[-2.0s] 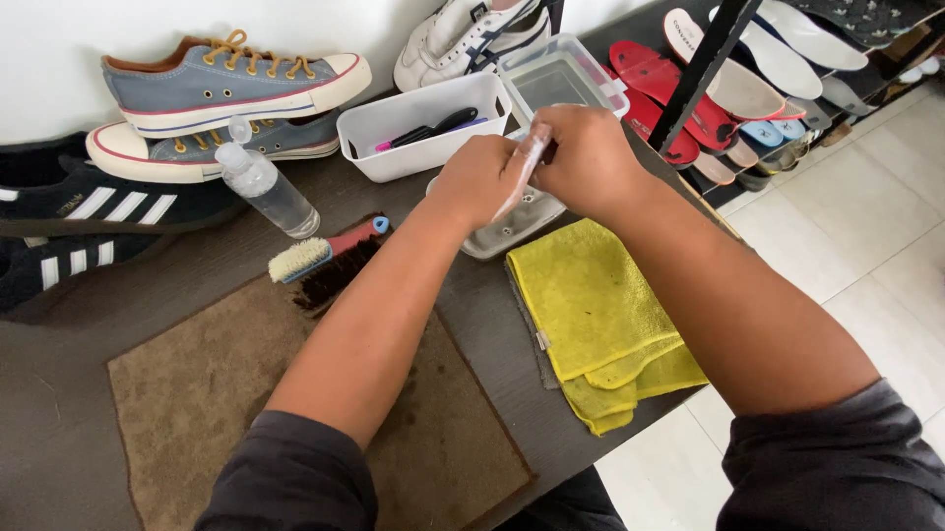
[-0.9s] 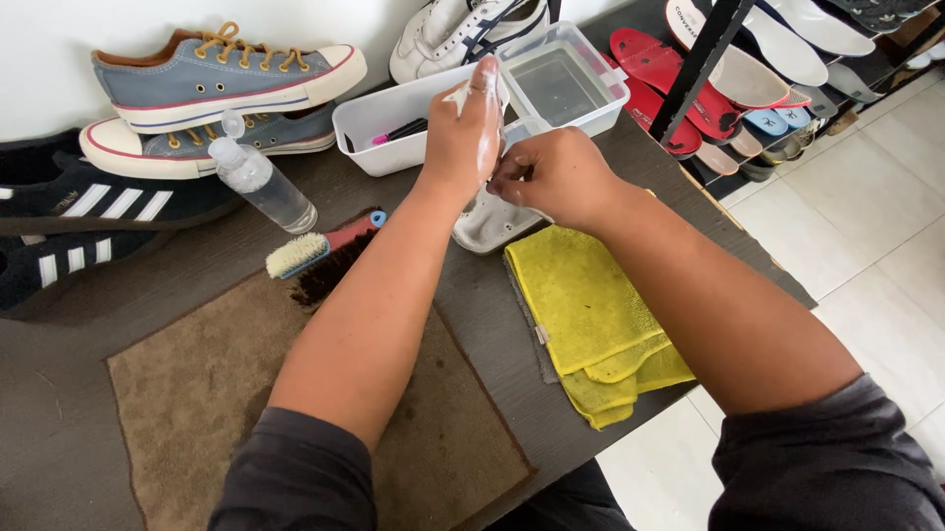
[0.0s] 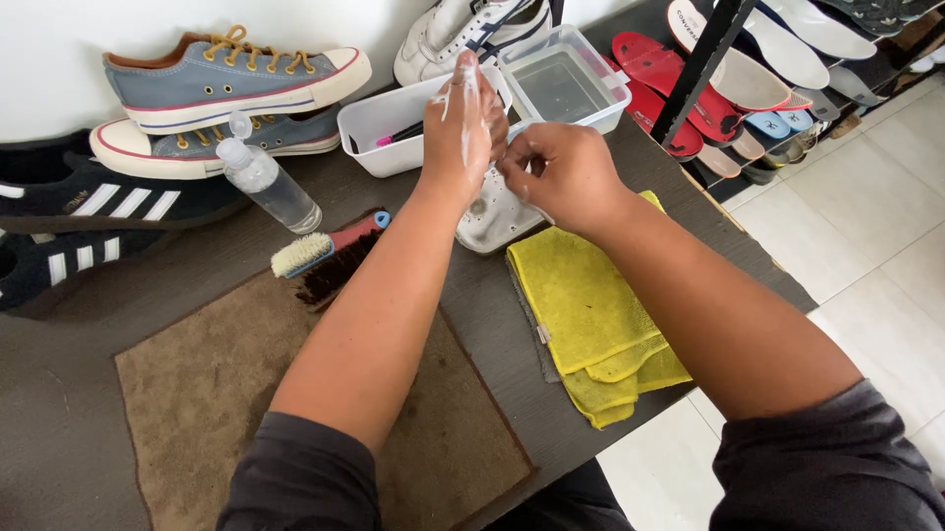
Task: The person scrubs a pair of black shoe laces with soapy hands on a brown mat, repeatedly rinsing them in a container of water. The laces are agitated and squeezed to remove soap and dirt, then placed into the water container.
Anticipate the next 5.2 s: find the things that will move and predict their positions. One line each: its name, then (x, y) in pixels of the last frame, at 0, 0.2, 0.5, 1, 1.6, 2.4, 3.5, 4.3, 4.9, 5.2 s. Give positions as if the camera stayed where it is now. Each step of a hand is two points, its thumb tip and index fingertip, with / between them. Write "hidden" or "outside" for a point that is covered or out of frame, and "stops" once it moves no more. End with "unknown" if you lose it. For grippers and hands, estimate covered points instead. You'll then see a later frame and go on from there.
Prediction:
bunch of black shoelaces: (503, 148) (497, 123) (500, 143) (281, 306) (341, 381) (316, 390) hidden (328, 408) (351, 402) (360, 399)
left hand: (463, 53)/(474, 113) (478, 70)/(500, 105) (478, 93)/(489, 151) (215, 251)/(260, 241) (306, 346)/(353, 369) (277, 351)/(317, 375) (308, 355)/(300, 363) (283, 375)/(317, 425) (321, 360)/(351, 373) (328, 364)/(359, 383)
right hand: (510, 168)/(513, 171) (513, 155)/(521, 159) (503, 161)/(494, 89) (283, 319)/(262, 299) (308, 327)/(340, 353) (319, 405)/(345, 414) (313, 405)/(341, 408) (296, 333)/(338, 360) (296, 350)/(328, 377) (308, 324)/(341, 353)

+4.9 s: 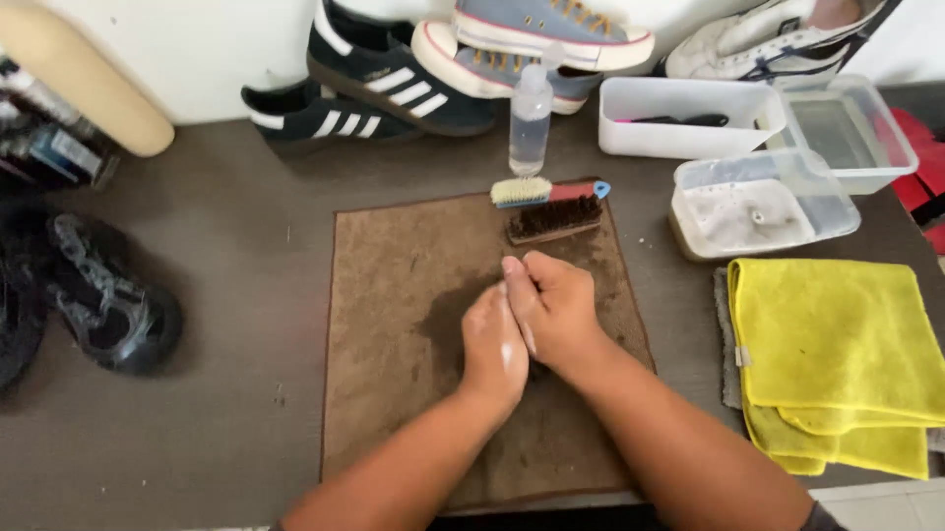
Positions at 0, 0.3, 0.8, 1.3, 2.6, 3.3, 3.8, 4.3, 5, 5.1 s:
bunch of black shoelaces: (532, 332) (534, 335) (503, 296) hidden (524, 321) (510, 299) (525, 308) (513, 305) (515, 296) (512, 304)
left hand: (504, 288)/(526, 311) (517, 293)/(536, 321) (476, 274)/(495, 291) (508, 273)/(532, 268) (513, 282)/(531, 323) (497, 275)/(509, 313) (523, 280)/(536, 310) (504, 272)/(522, 281) (508, 285)/(520, 322) (500, 276)/(514, 313)
right hand: (512, 266)/(524, 302) (522, 250)/(531, 288) (497, 328)/(508, 345) (514, 282)/(525, 327) (512, 263)/(523, 298) (491, 331)/(511, 361) (547, 267)/(543, 293) (519, 339)/(524, 324) (538, 267)/(540, 299) (529, 291)/(527, 320)

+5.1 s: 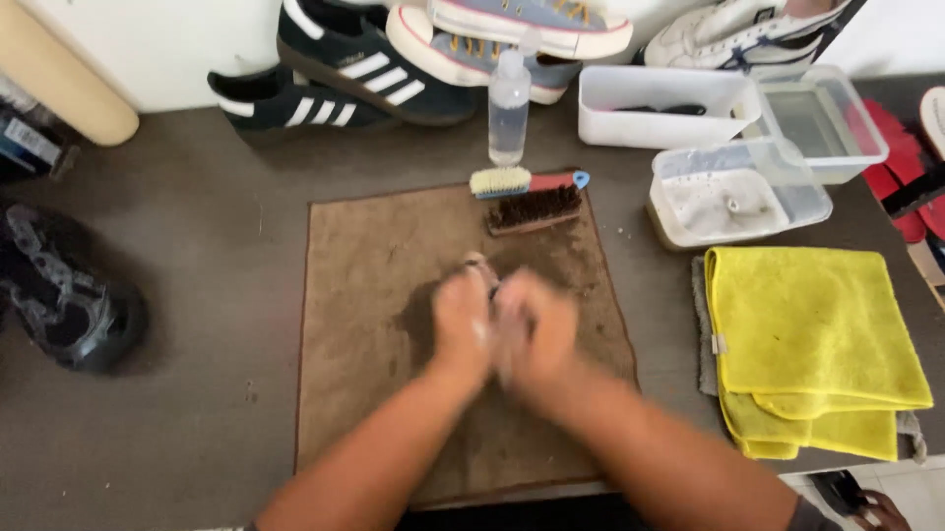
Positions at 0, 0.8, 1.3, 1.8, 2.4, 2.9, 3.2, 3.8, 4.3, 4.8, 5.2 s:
bunch of black shoelaces: (492, 292) (498, 297) (487, 273) (482, 275) (485, 276) (471, 283) (500, 290) (499, 298) (498, 306) (489, 318) (491, 324)
left hand: (480, 265)/(495, 302) (482, 278)/(507, 314) (471, 284)/(501, 300) (485, 277)/(482, 288) (467, 253)/(470, 245) (445, 250)/(472, 263) (491, 250)/(499, 262) (472, 257)/(501, 290) (485, 266)/(499, 308) (477, 262)/(486, 298) (503, 259)/(512, 285)
right hand: (508, 278)/(507, 308) (507, 252)/(506, 280) (491, 251)/(491, 280) (466, 301)/(483, 323) (476, 300)/(481, 332) (448, 358)/(462, 284) (488, 320)/(492, 327) (493, 293)/(501, 322) (504, 244)/(512, 277) (481, 251)/(501, 277) (500, 261)/(494, 281)

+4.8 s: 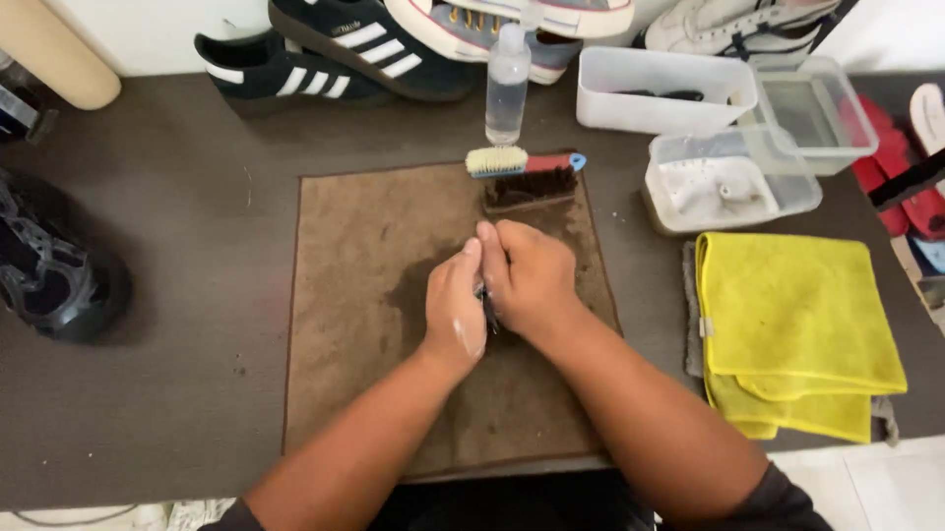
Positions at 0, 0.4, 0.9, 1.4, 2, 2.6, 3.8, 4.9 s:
bunch of black shoelaces: (486, 305) (488, 310) (469, 279) (477, 278) (485, 276) (504, 265) hidden hidden
left hand: (475, 249)/(483, 285) (502, 245)/(510, 272) (431, 216)/(464, 270) (495, 260)/(493, 282) (495, 272)/(470, 250) (480, 236)/(498, 226) (479, 238)/(486, 285) (504, 261)/(529, 270)
right hand: (480, 237)/(498, 264) (499, 247)/(492, 268) (473, 299)/(480, 333) (494, 264)/(491, 278) (474, 309)/(484, 329) (515, 240)/(524, 261) (483, 259)/(509, 284) (503, 246)/(509, 287)

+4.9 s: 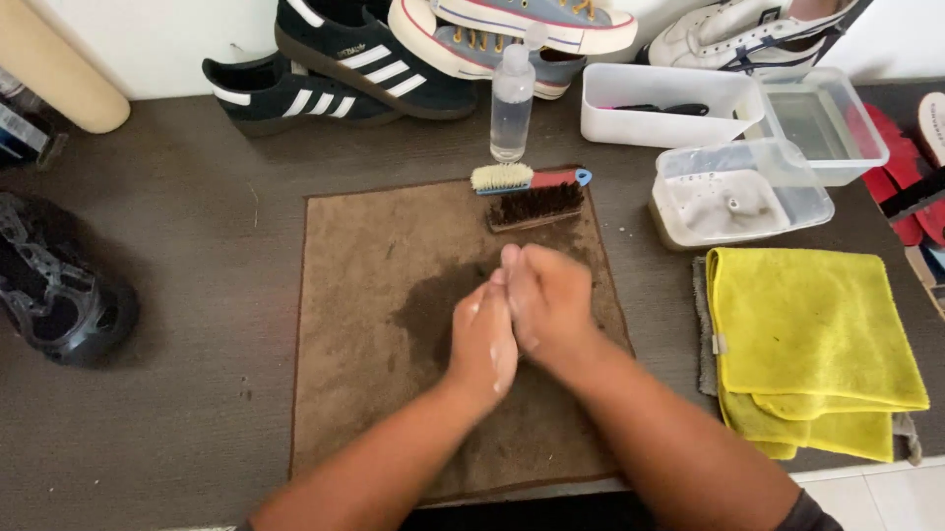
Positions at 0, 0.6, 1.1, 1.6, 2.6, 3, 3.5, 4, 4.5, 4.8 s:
bunch of black shoelaces: hidden hidden (513, 322) (516, 288) (484, 289) (495, 277) (493, 290) (484, 296) (496, 272) (491, 262)
left hand: (509, 273)/(534, 282) (469, 254)/(501, 282) (500, 278)/(525, 307) (496, 258)/(510, 268) (475, 267)/(494, 279) (496, 291)/(507, 321) (470, 277)/(485, 293) (468, 254)/(487, 284) (490, 278)/(508, 294) (492, 282)/(496, 301)
right hand: (507, 259)/(514, 300) (476, 299)/(496, 317) (512, 239)/(515, 282) (534, 248)/(534, 265) (479, 325)/(486, 355) (508, 258)/(510, 298) (478, 322)/(477, 340) (468, 331)/(468, 360) (508, 269)/(500, 302) (504, 284)/(495, 302)

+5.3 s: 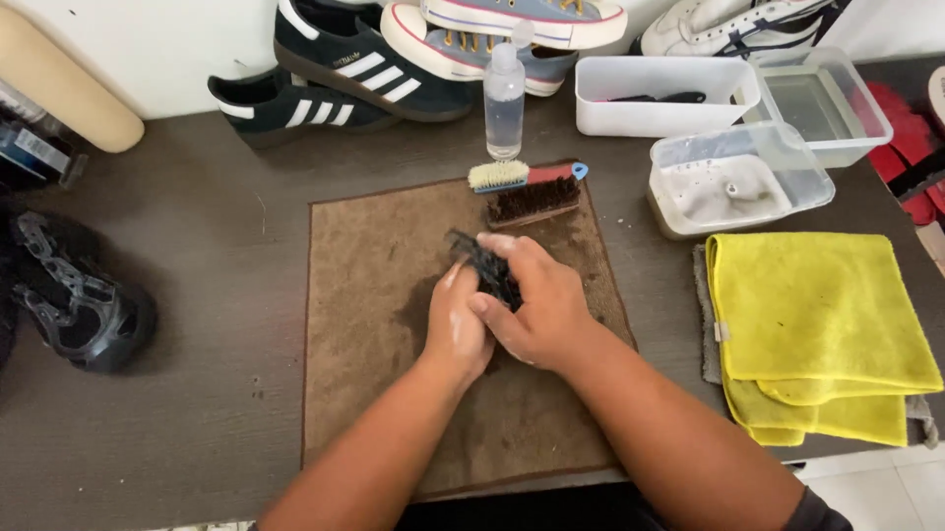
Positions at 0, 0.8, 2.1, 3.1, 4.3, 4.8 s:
bunch of black shoelaces: (489, 271) (510, 301) (483, 282) hidden (502, 298) (506, 299)
left hand: (475, 274)/(502, 276) (499, 280)/(507, 296) (471, 252)/(489, 269) (487, 272)/(510, 296) (482, 274)/(511, 302) (501, 250)/(508, 262)
right hand: (471, 296)/(485, 238) (524, 239)/(527, 232) (468, 318)/(485, 340) (498, 254)/(501, 285) (505, 246)/(507, 287) (519, 241)/(520, 283)

